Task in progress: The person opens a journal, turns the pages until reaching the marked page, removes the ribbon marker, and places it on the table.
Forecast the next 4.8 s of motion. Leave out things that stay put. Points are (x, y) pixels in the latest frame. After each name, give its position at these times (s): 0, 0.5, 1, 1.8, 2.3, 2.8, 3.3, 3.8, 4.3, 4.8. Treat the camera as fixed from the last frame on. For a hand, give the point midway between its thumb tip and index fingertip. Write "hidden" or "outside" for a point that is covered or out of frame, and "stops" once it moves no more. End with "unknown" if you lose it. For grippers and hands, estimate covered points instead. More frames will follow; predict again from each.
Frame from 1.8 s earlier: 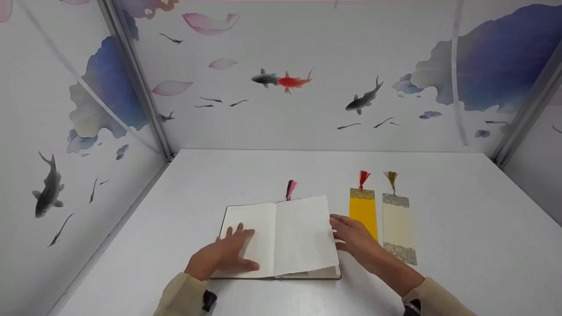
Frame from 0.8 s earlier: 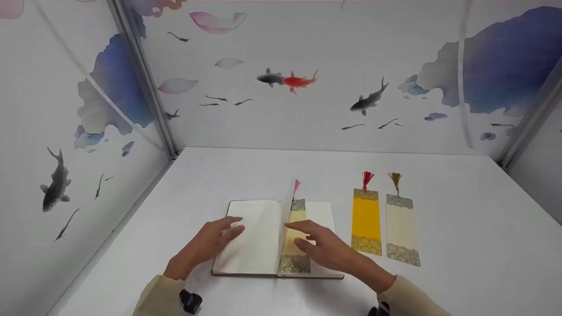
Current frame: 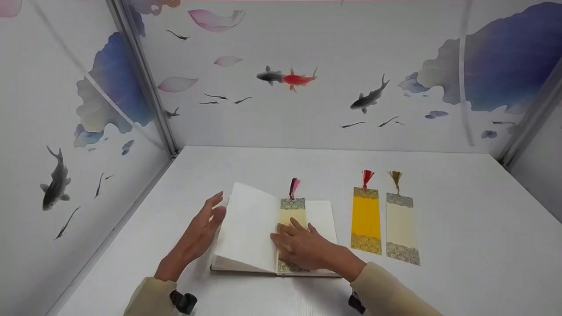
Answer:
cream bookmark with dark tassel: (292, 230) (292, 230) (292, 230) (292, 234) (294, 235) (301, 230) (341, 197) (395, 184) (430, 179) (435, 221)
left hand: (231, 202) (259, 231) unknown

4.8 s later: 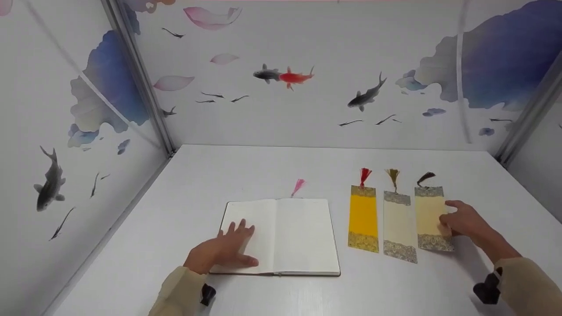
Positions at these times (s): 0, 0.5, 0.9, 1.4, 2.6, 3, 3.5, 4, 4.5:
cream bookmark with dark tassel: (432, 219) (434, 230) stops
right hand: (448, 210) (439, 224) (441, 227) (395, 217) (311, 255) (309, 261) (326, 233) (332, 211) (326, 217)

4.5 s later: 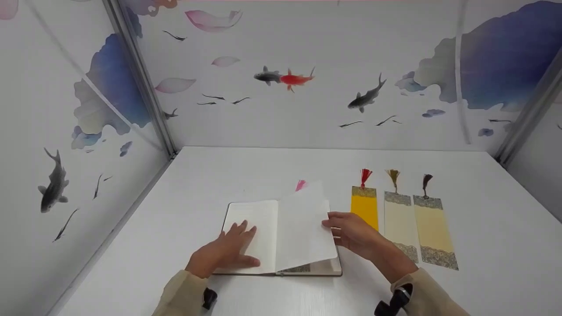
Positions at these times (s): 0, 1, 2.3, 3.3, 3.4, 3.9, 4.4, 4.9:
cream bookmark with pink tassel: (301, 185) (301, 185) (301, 185) (296, 234) (296, 234) (301, 233) (302, 228) (339, 192)
left hand: (262, 245) (245, 217) (254, 246) (254, 246) unknown
right hand: (328, 217) (283, 241) (280, 245) (303, 234) (305, 233) (311, 234) (315, 231) (351, 189)

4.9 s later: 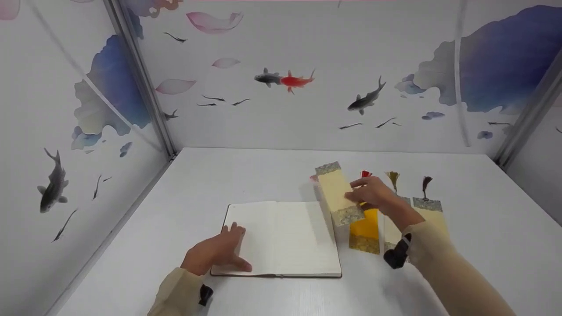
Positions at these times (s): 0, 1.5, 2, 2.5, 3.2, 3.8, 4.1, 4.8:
journal with white pages: (277, 239) hidden (276, 239) (276, 239) (275, 238) (276, 237) (277, 235) (295, 236)
cream bookmark with pink tassel: (339, 194) hidden hidden (473, 243) stops

